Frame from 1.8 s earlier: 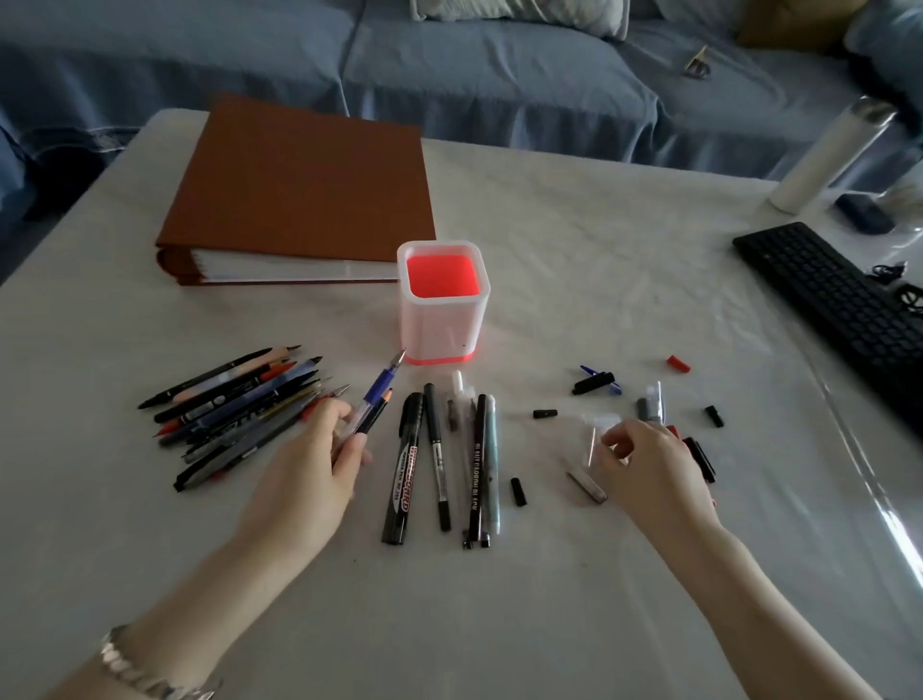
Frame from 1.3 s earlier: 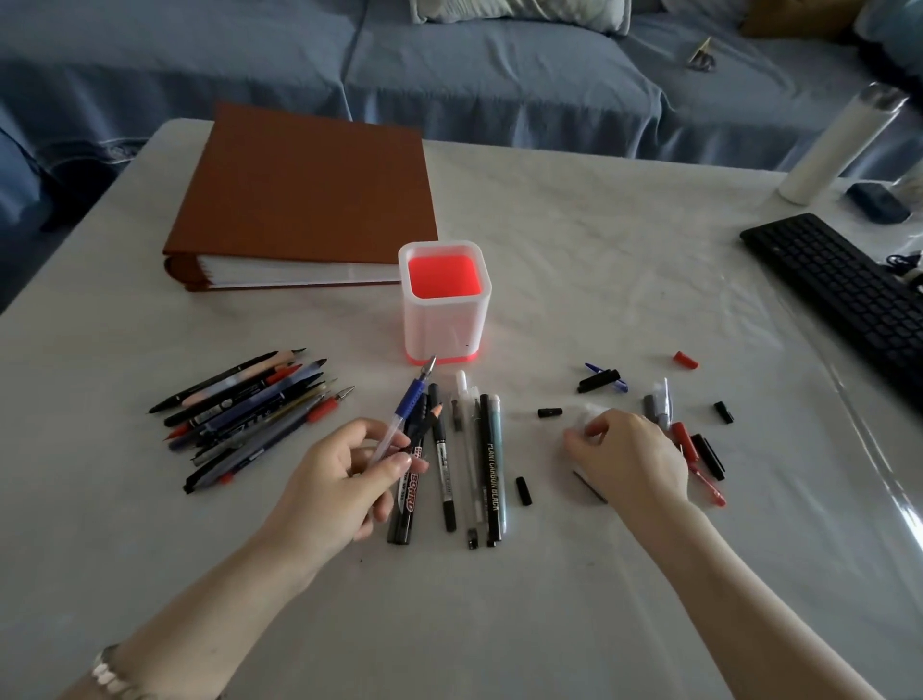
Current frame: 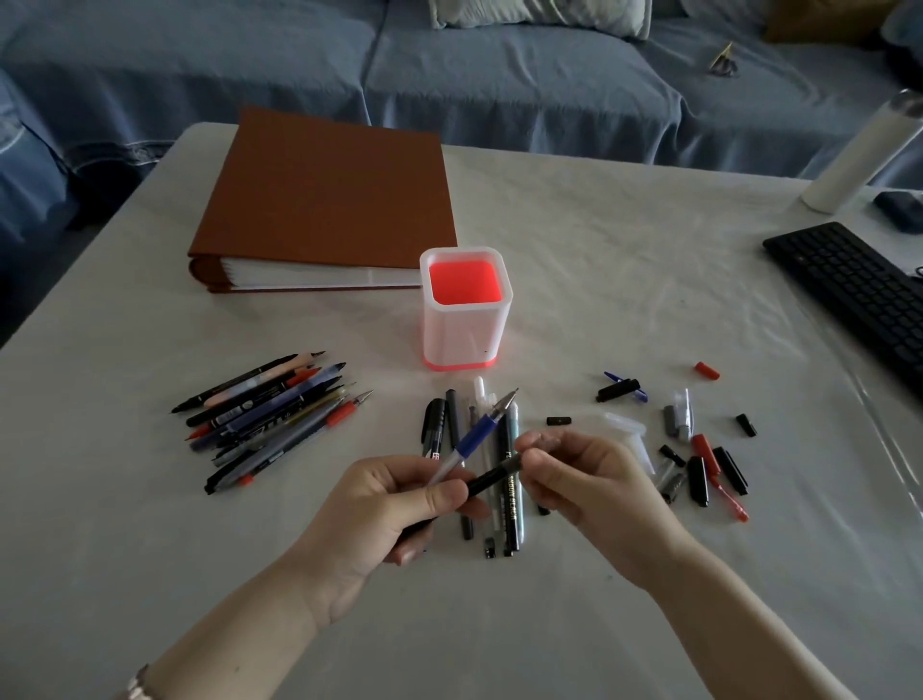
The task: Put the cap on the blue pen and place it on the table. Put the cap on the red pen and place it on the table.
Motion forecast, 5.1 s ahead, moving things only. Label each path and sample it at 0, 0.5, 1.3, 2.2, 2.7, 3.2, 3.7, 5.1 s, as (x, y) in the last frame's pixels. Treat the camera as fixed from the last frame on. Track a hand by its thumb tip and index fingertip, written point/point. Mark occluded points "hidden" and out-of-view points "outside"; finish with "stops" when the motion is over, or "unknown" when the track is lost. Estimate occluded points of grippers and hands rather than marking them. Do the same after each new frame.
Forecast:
blue gel pen: (453, 460) (393, 431) (414, 438) (444, 469) (447, 472) (440, 477) (471, 475) (465, 472)
black cosmetic pencil: (456, 499) (453, 472) stops
clear pencil cap: (525, 458) (462, 395) (462, 395) (462, 395) (462, 395) (462, 395) (462, 395) hidden
clear cap with blue clip: (627, 387) (627, 387) (647, 394) (532, 425) (514, 443) (500, 425) (478, 407) (464, 404)
red gel pen: (300, 440) (300, 440) (300, 440) (300, 440) (300, 440) (300, 440) (324, 425) (433, 454)
clear cap with red clip: (731, 502) (731, 502) (731, 502) (731, 502) (731, 502) (731, 502) (731, 502) (622, 443)
left hand: (469, 492)/(481, 489) (407, 437)/(404, 474) (422, 441)/(426, 472) (468, 470)/(473, 461) (440, 467)/(449, 484) (415, 441)/(403, 458) (280, 497)/(306, 457) (437, 457)/(464, 448)
right hand: (505, 459)/(508, 463) (519, 394)/(528, 374) (648, 392)/(638, 391) (529, 425)/(516, 422) (495, 440)/(491, 440) (488, 407)/(469, 440) (477, 415)/(502, 365) (613, 437)/(615, 407)

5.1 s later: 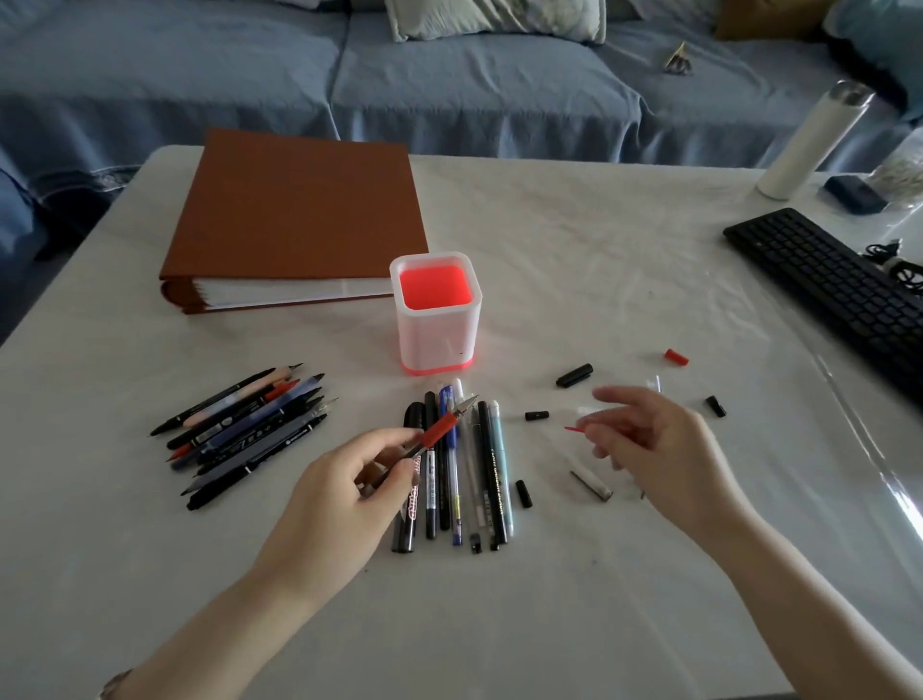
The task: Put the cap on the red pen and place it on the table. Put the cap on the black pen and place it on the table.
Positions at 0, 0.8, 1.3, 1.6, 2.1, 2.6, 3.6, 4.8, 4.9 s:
red gel pen: (408, 453) (406, 478) (420, 449) (501, 477) (459, 460) stops
clear cap with red clip: (591, 430) (488, 437) (494, 403) (510, 395) (462, 398) stops
slim black pen: (257, 462) (257, 462) (257, 462) (273, 446) (287, 477) (357, 479) (426, 490) (470, 471) (466, 473)
small black cap: (537, 416) (537, 416) (537, 416) (537, 416) (537, 416) (508, 422) (493, 471) (474, 385) (465, 394)
gray dual-tip pen: (252, 452) (252, 452) (252, 452) (252, 452) (252, 452) (252, 452) (252, 452) (267, 450) (279, 469)
left hand: (415, 458)/(439, 446) (423, 492)/(440, 468) (436, 443)/(453, 442) (272, 481)/(273, 460) (278, 514)/(273, 500) (395, 477)/(393, 466) (435, 501)/(440, 465) (255, 500)/(271, 467) (254, 522)/(278, 485)
right hand: (585, 426)/(585, 397) (493, 421)/(465, 416) (444, 427)/(445, 430) (487, 412)/(486, 427) (550, 407)/(537, 386) (508, 429)/(507, 427) (485, 474)/(477, 474) (464, 380)/(463, 382) (458, 389)/(462, 381)

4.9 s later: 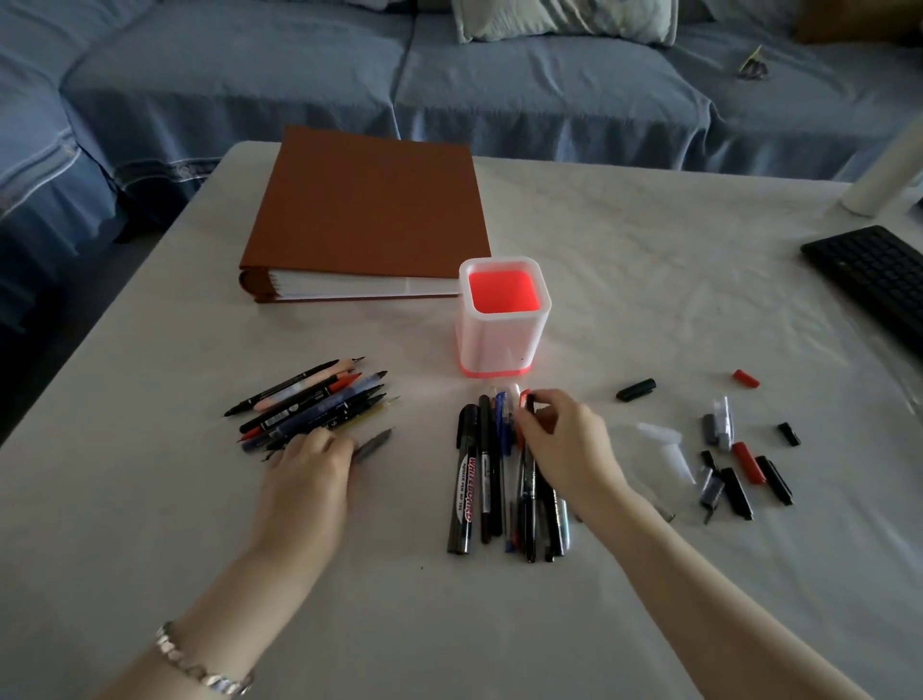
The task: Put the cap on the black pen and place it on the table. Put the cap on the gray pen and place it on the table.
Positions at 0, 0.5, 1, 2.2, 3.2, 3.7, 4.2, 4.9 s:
gray dual-tip pen: (346, 460) (444, 444) (470, 450) (515, 478) (420, 406) (446, 421) (479, 431) (480, 441)
short gray cap: (708, 429) (717, 429) (693, 415) (591, 459) (580, 445) (557, 443) (563, 454) hidden
left hand: (314, 509)/(338, 475) (461, 448)/(452, 447) (481, 447)/(495, 466) (523, 486)/(535, 471) (393, 384)/(404, 380) (422, 407)/(427, 396) (452, 417)/(463, 420) (480, 432)/(483, 471)
right hand: (520, 395)/(522, 387) (724, 420)/(714, 422) (680, 414)/(680, 428) (556, 472)/(559, 451) (562, 455)/(560, 438) (538, 453)/(539, 432) (542, 470)/(547, 451) (708, 486)/(708, 470)

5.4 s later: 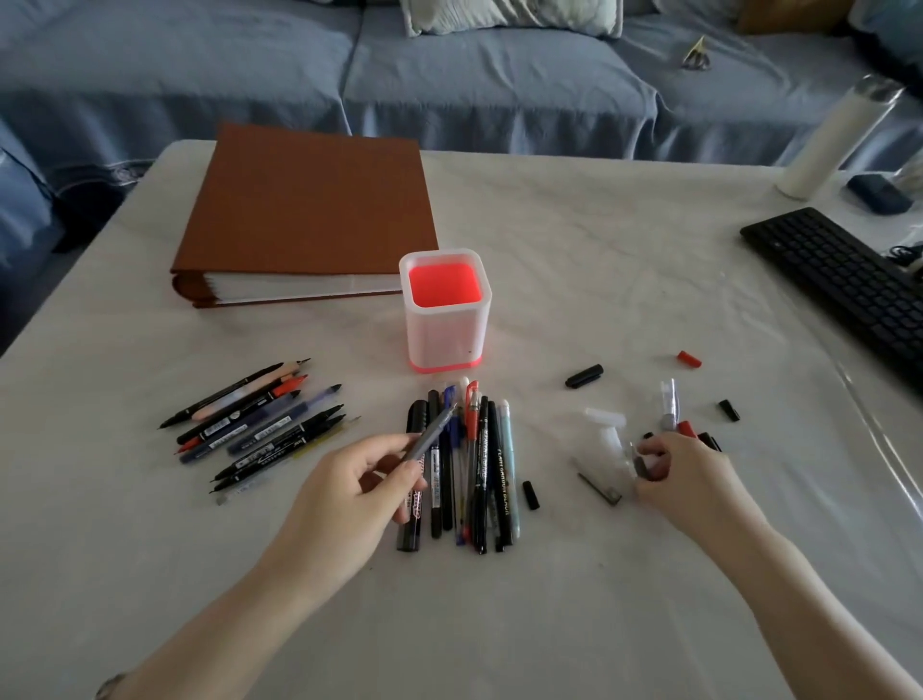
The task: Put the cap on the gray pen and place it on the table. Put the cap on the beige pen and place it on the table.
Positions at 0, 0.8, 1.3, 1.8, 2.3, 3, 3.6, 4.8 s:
gray dual-tip pen: (408, 459) (416, 474) (408, 479) (394, 466) (439, 473) stops
gray cap with clip: (643, 466) (483, 422) (467, 432) (451, 426) (446, 406) stops
beige pen: (288, 460) (288, 460) (288, 460) (288, 460) (300, 458) (373, 452) (407, 476) (474, 450)
translucent beige cap: (600, 486) (600, 486) (600, 486) (600, 486) (600, 486) (578, 465) (509, 436) (501, 378)
left hand: (416, 458)/(438, 442) (425, 476)/(438, 465) (419, 478)/(426, 480) (409, 465)/(416, 485) (294, 483)/(297, 475) (382, 461)/(384, 457) (400, 488)/(421, 479) (278, 492)/(281, 471)
right hand: (637, 469)/(631, 450) (488, 428)/(475, 395) (445, 441)/(449, 405) (422, 443)/(436, 393) (447, 427)/(446, 420) (551, 449)/(554, 453) (481, 438)/(484, 432) (476, 384)/(479, 403)

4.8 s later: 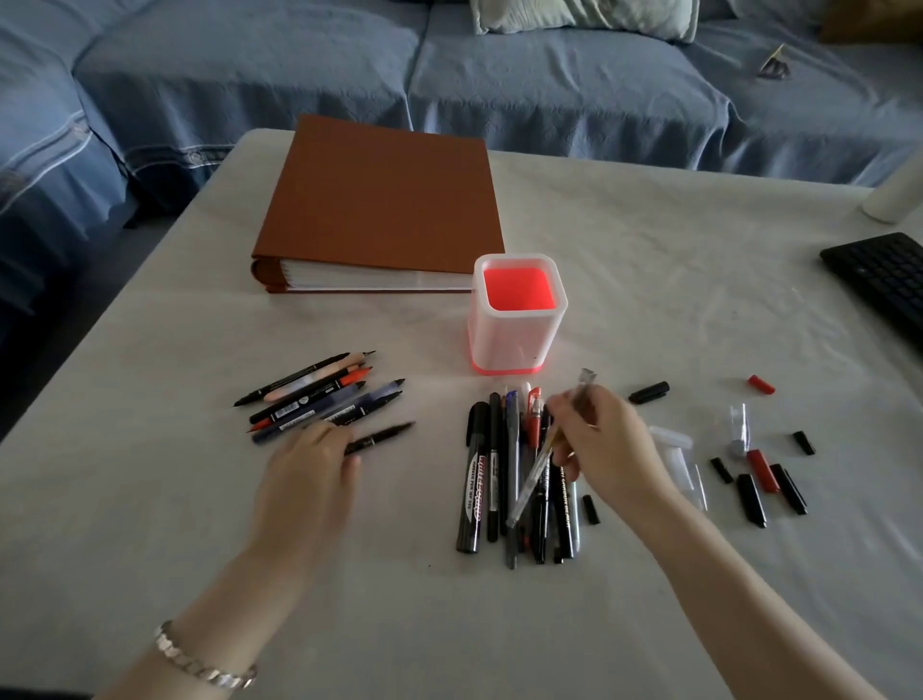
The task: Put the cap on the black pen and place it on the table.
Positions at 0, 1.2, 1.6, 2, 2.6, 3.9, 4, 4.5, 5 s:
beige pen: (542, 459) (551, 486) stops
translucent beige cap: (580, 390) (523, 416) stops
black twin-tip marker: (353, 446) (491, 464) (517, 470) (526, 479) (480, 446) (492, 441) (494, 444) (498, 415) (503, 437)
large black marker cap: (649, 394) (621, 408) (588, 422) (575, 451) (479, 389) (422, 429) (425, 434) (440, 399) (445, 421)
small black cap: (590, 509) (590, 509) (590, 509) (590, 509) (590, 509) (583, 459) (583, 462) (641, 484) (657, 476)
left hand: (340, 479)/(345, 459) (486, 479)/(501, 468) (505, 487)/(523, 479) (516, 484)/(553, 483) (477, 443)/(492, 426) (498, 442)/(469, 427) (501, 447)/(472, 432) (508, 414)/(490, 389) (507, 436)/(489, 428)
right hand: (548, 393)/(549, 412) (617, 411)/(622, 383) (578, 423)/(585, 398) (564, 456)/(567, 442) (625, 467)/(620, 449) (567, 466)/(573, 448) (570, 469)/(572, 452) (628, 492)/(621, 477) (717, 467)/(705, 469)

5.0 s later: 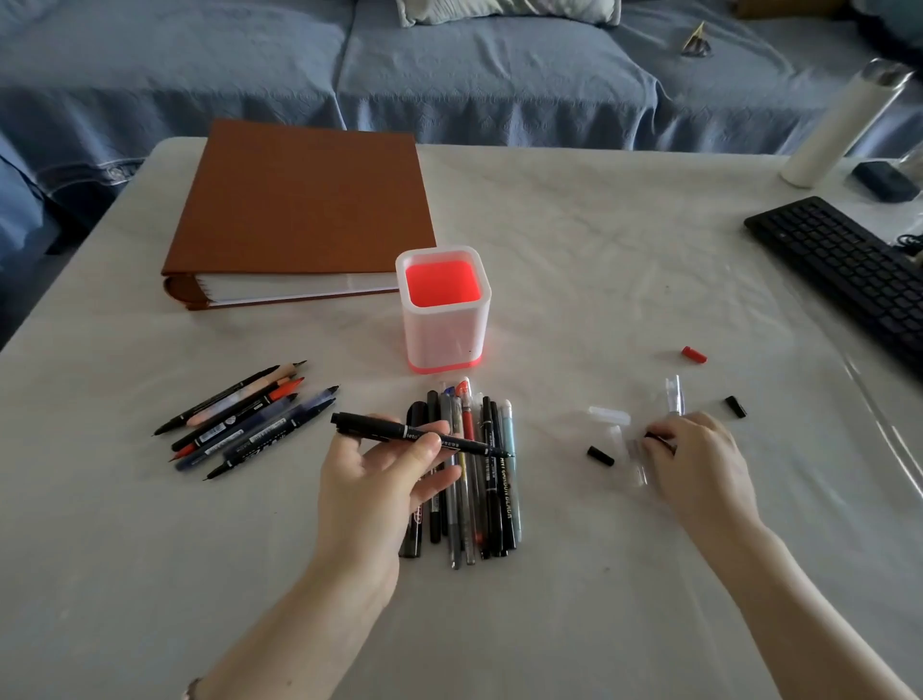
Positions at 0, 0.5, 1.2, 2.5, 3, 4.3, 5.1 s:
black twin-tip marker: (424, 437) (433, 437) (458, 432) (483, 478) stops
large black marker cap: (366, 427) (364, 433) (381, 426) (478, 410) stops
small black cap: (600, 456) hidden hidden hidden (580, 454) (578, 467) (608, 468)
small black cap: (660, 440) (554, 441) (558, 443) (485, 548) stops
black twin-tip marker: (271, 437) (271, 437) (271, 437) (294, 456) (385, 432) (401, 434) (479, 442)
left hand: (433, 435)/(409, 429) (440, 432)/(429, 418) (466, 431)/(442, 421) (301, 459)/(293, 448) (389, 407)/(400, 405) (415, 420)/(408, 423) (485, 423)/(484, 427)
right hand: (654, 440)/(644, 444) (531, 448)/(534, 436) (524, 450)/(523, 438) (518, 457)/(518, 436) (567, 454)/(564, 455) (561, 471)/(546, 460) (725, 417)/(711, 406)

